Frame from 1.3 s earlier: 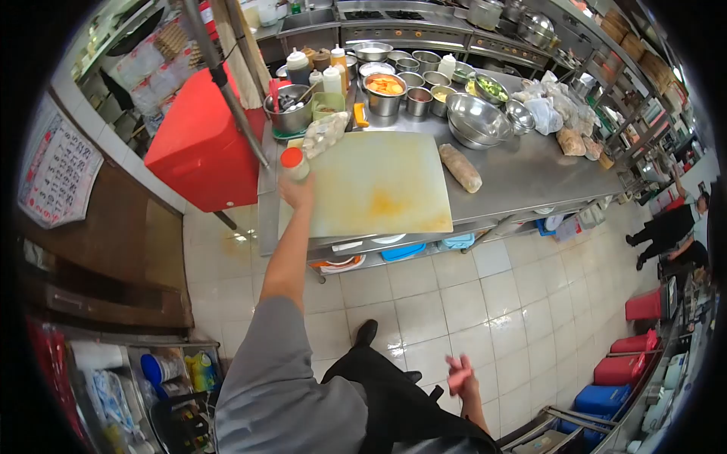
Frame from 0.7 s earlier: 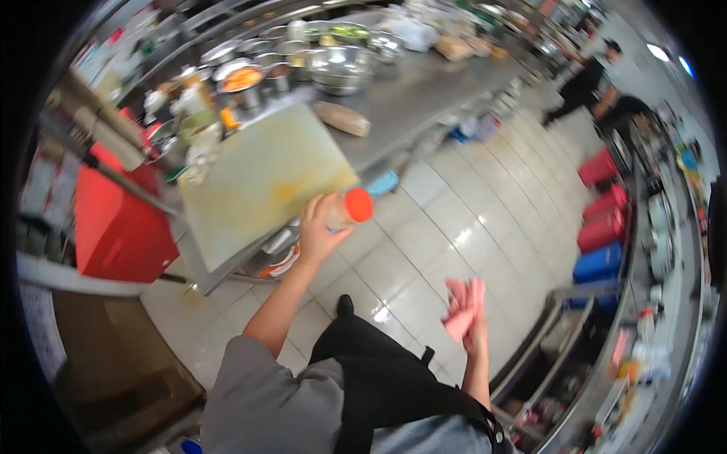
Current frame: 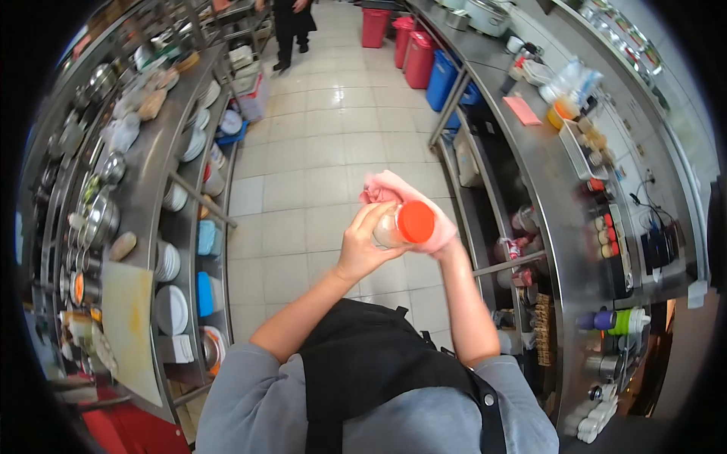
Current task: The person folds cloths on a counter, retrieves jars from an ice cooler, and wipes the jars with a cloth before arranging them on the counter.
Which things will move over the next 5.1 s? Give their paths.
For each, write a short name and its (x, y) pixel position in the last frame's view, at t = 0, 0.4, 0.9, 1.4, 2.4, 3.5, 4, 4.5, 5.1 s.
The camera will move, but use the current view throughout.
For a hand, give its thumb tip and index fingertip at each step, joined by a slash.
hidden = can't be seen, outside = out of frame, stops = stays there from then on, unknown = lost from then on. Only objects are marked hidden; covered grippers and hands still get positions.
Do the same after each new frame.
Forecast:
red-lidded jar of white powder: (404, 225) (485, 182) (538, 148) (583, 175) (612, 208) (620, 225) stops
red-lidded jar of beige seasoning: (605, 236) (605, 236) (605, 236) (605, 236) (613, 237) (623, 252) stops
red-lidded jar of yellowish seasoning: (609, 250) (609, 250) (609, 250) (609, 250) (618, 249) (625, 263) stops
red-lidded jar of dark spice: (593, 186) (593, 186) (593, 186) (593, 186) (593, 186) (594, 185) (597, 204) hidden hidden
pink cloth: (398, 199) (488, 201) (546, 166) (571, 209) (586, 233) (559, 189) (550, 175) (545, 177) (542, 179)
left hand: (404, 247)/(397, 206) (482, 206)/(471, 167) (533, 151)/(528, 145) (570, 189)/(580, 179) (605, 217)/(611, 212) (566, 201)/(572, 190) (565, 184)/(568, 173) stops
right hand: (396, 204)/(381, 185) (506, 184)/(483, 167) (539, 148)/(531, 148) (577, 201)/(568, 199) (611, 232)/(618, 233) (597, 186)/(606, 186) (599, 199)/(608, 200) (602, 191)/(611, 188) (599, 197)/(606, 193)

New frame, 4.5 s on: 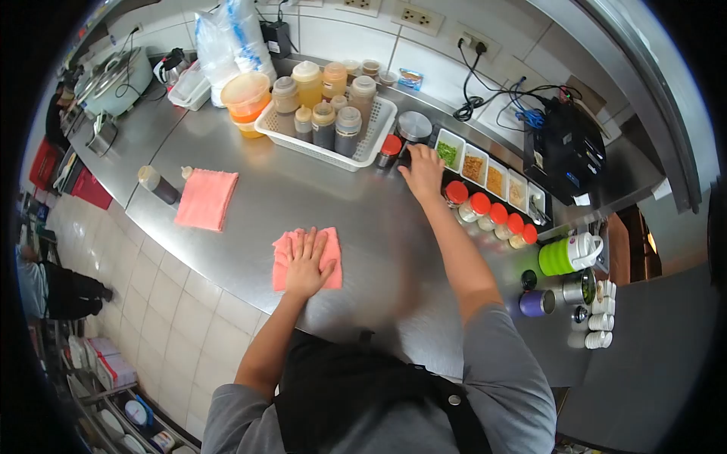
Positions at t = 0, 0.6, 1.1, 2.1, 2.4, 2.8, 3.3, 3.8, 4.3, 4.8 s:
red-lidded jar of dark spice: (389, 150) (407, 176) (443, 188) stops
pink cloth: (307, 259) (308, 256) (309, 256) (323, 235) stops
steel canister: (412, 133) (412, 133) (409, 134) (409, 177) (409, 173) (411, 171) (412, 174) (415, 180) stops
white basket of sauce bottles: (326, 124) (326, 124) (326, 124) (326, 124) (327, 122) (338, 128) (345, 131) stops
orange plastic tubs: (248, 103) (248, 103) (248, 103) (248, 103) (248, 103) (248, 103) (248, 103) (249, 102) (273, 90) (281, 79)
left hand: (333, 262)/(324, 233) (334, 259)/(325, 230) (333, 259)/(324, 231) (331, 156)/(301, 151) (336, 151)/(303, 150) (348, 161)/(322, 158) (357, 166)/(322, 160) (238, 116)/(229, 118) (278, 118)/(255, 104) (286, 99)/(274, 85)
right hand: (402, 170)/(412, 146) (406, 181)/(412, 162) (415, 164)/(426, 142) (401, 186)/(412, 149) (400, 186)/(413, 148) (402, 185)/(419, 150) (401, 187)/(423, 154) (397, 189)/(419, 161) (311, 251)/(323, 231) (301, 236)/(315, 214)

